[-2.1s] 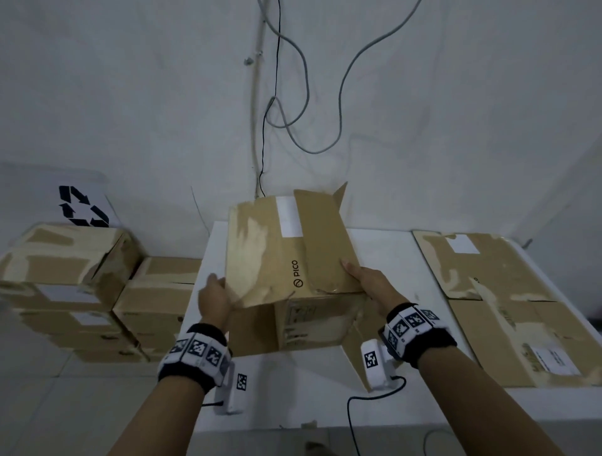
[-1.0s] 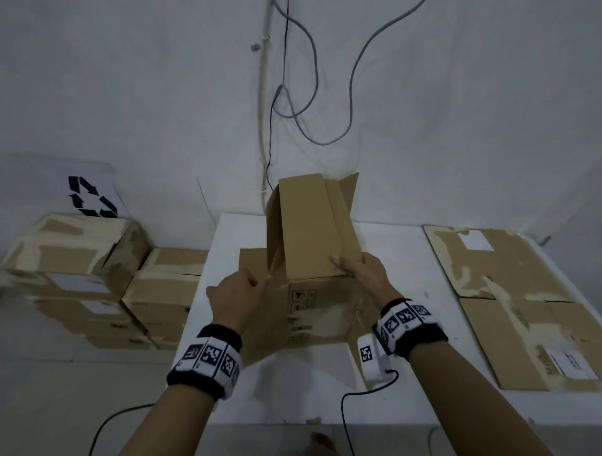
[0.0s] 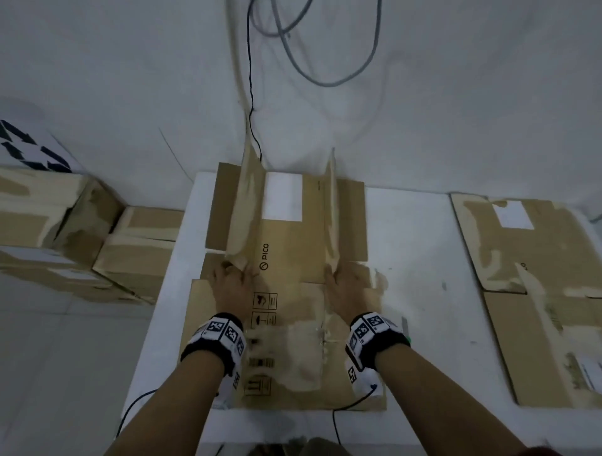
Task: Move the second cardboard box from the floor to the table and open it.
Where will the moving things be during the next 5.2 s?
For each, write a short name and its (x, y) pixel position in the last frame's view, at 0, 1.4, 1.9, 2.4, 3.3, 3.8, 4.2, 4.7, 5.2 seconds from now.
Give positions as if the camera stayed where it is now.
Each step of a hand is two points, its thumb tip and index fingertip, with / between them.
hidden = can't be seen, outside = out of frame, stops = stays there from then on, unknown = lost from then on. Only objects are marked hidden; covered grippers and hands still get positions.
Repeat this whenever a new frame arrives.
brown PICO cardboard box with white label: (287, 282) (280, 297) (282, 290) (286, 279) (285, 279) (285, 312) (326, 335) (544, 314) outside
left hand: (246, 269)/(243, 277) (268, 370)/(261, 337) (278, 275)/(267, 255) (280, 238)/(268, 228) (240, 279)/(219, 264) (209, 296)/(199, 298) (234, 298)/(232, 299) (434, 255)/(421, 249) (534, 278)/(516, 276)
right hand: (324, 264)/(325, 277) (297, 362)/(305, 329) (305, 267)/(312, 248) (299, 236)/(311, 217) (347, 284)/(360, 264) (350, 295)/(366, 283) (415, 301)/(423, 284) outside outside

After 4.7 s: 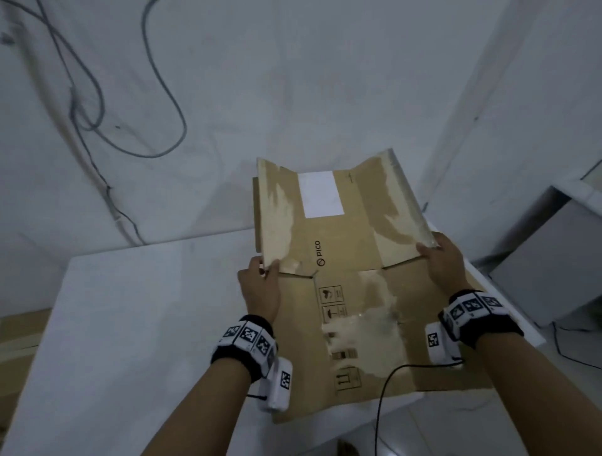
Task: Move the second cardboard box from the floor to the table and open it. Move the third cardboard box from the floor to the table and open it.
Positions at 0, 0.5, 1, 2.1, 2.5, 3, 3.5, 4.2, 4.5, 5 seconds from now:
brown PICO cardboard box with white label: (350, 277) (432, 265) (419, 264) (369, 269) stops
brown cardboard box with clear-taped seam: (19, 357) (19, 357) (19, 357) (19, 357) (19, 357) (19, 357) (19, 357) (14, 344) (43, 348) (66, 351)
left hand: (274, 261)/(268, 260) (373, 259)/(365, 263) (366, 264)/(358, 267) unknown
right hand: (419, 244)/(421, 240) (471, 240)/(473, 237) (449, 244)/(452, 242) unknown

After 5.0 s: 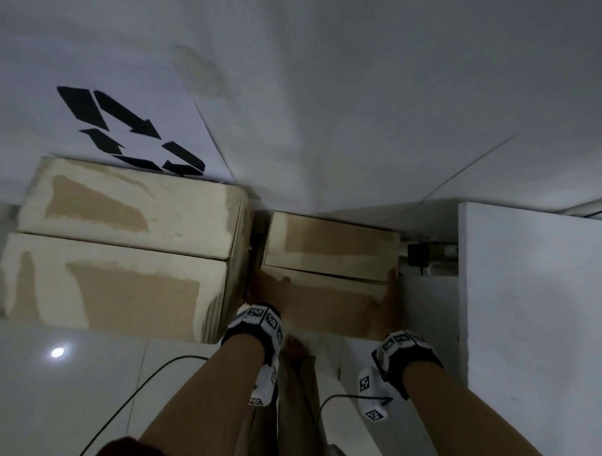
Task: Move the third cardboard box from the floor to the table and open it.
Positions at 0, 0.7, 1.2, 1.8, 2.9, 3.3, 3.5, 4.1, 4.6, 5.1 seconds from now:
brown cardboard box with clear-taped seam: (329, 276) (309, 434) outside hidden outside outside outside outside outside outside
left hand: (286, 277)/(251, 268) (246, 423)/(207, 399) outside unknown
right hand: (365, 296)/(390, 267) outside/(394, 441) outside unknown

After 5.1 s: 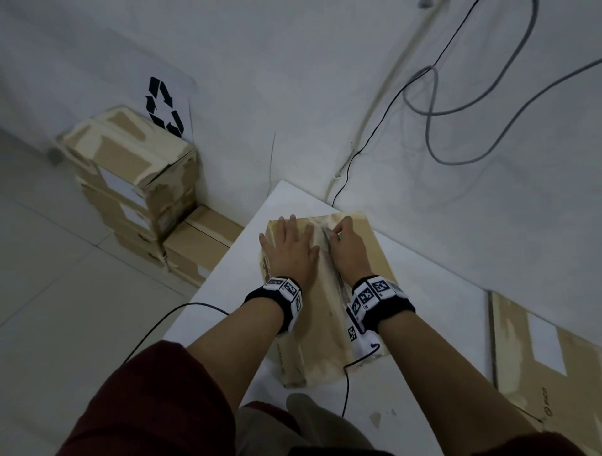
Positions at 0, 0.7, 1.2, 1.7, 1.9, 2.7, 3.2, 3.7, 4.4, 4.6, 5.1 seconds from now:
brown cardboard box with clear-taped seam: (325, 296) (334, 296) (336, 299) (329, 295) (329, 297) (327, 302) (331, 304) (331, 304) (328, 302) (327, 300) (324, 297)
green utility knife: (332, 236) (335, 261) hidden hidden hidden (406, 366) (390, 367) (386, 372) (380, 377) stops
left hand: (316, 243)/(309, 223) (316, 244)/(309, 224) (338, 293)/(333, 267) (334, 293)/(333, 271) (339, 297)/(340, 288) (358, 377)/(358, 338) (359, 380)/(358, 346) (361, 381)/(357, 345) (364, 377)/(362, 355) stops
right hand: (328, 228)/(336, 233) (340, 269)/(334, 268) (349, 290)/(344, 287) (375, 358)/(377, 360) (383, 364)/(380, 363) (386, 350)/(403, 369) (375, 361)/(387, 373) (378, 367)/(388, 381) (376, 371)/(381, 384) stops

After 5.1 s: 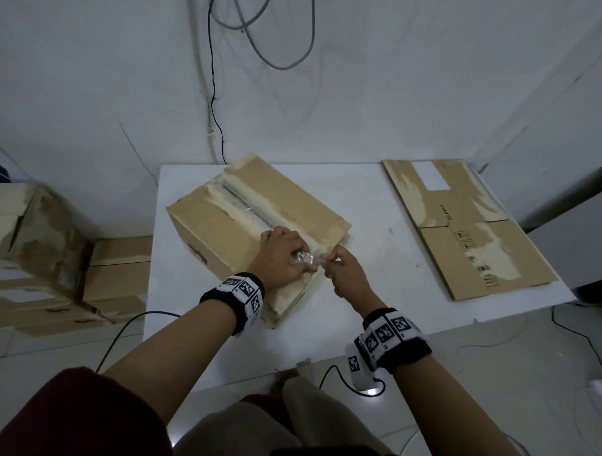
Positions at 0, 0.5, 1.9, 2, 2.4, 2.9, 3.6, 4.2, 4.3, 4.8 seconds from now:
brown cardboard box with clear-taped seam: (257, 234) (261, 237) (253, 229) (253, 228) (259, 228) (271, 248) (256, 260) (256, 259) (257, 258) (261, 247)
green utility knife: (327, 261) (322, 273) (314, 277) (319, 271) (359, 264) (355, 238) (331, 236) (349, 243) (350, 247) (356, 253)
left hand: (319, 266)/(308, 254) (325, 264)/(306, 261) (294, 244)/(273, 239) (294, 243)/(272, 238) (291, 243)/(275, 236) (251, 248)/(236, 237) (317, 281)/(295, 244) (327, 282)/(304, 245) (328, 283)/(307, 246) (326, 257)/(309, 224)
right hand: (326, 263)/(332, 267) (319, 276)/(328, 280) (301, 266)/(306, 276) (308, 261)/(312, 270) (345, 253)/(348, 254) (352, 235)/(352, 236) (319, 241)/(312, 244) (342, 245)/(336, 244) (345, 247)/(340, 245) (349, 252)/(345, 250)

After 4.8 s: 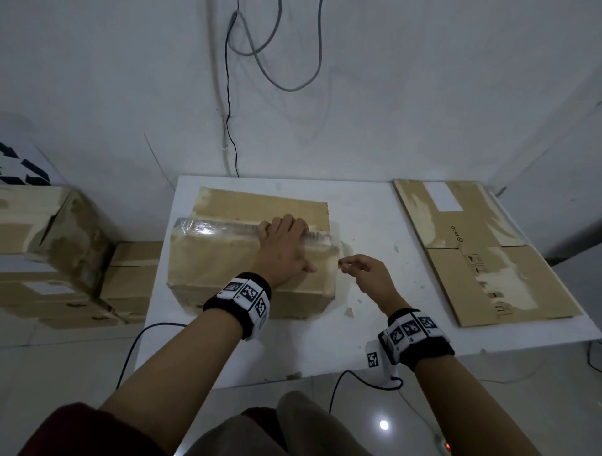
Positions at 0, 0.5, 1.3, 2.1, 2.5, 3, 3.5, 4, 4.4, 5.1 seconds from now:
brown cardboard box with clear-taped seam: (256, 254) (252, 255) (251, 248) (250, 251) (250, 250) (256, 234) (261, 250) (255, 242) (254, 242) (252, 249)
green utility knife: (345, 265) (348, 242) (337, 212) (322, 208) (319, 213) (361, 283) (360, 285) (360, 285) (360, 285) hidden
left hand: (319, 268)/(304, 235) (300, 288)/(293, 270) (292, 208)/(293, 210) (298, 209)/(299, 208) (299, 203)/(298, 203) (273, 154)/(270, 156) (256, 205)/(220, 169) (225, 168)/(210, 157) (148, 212)/(125, 187) (178, 264)/(182, 235)
right hand: (345, 266)/(340, 264) (354, 238)/(350, 239) (339, 211)/(338, 212) (325, 211)/(326, 215) (321, 217)/(322, 221) (356, 271)/(362, 275) (273, 194)/(289, 168) (276, 188)/(295, 166) (354, 220)/(369, 200) (285, 304)/(304, 278)

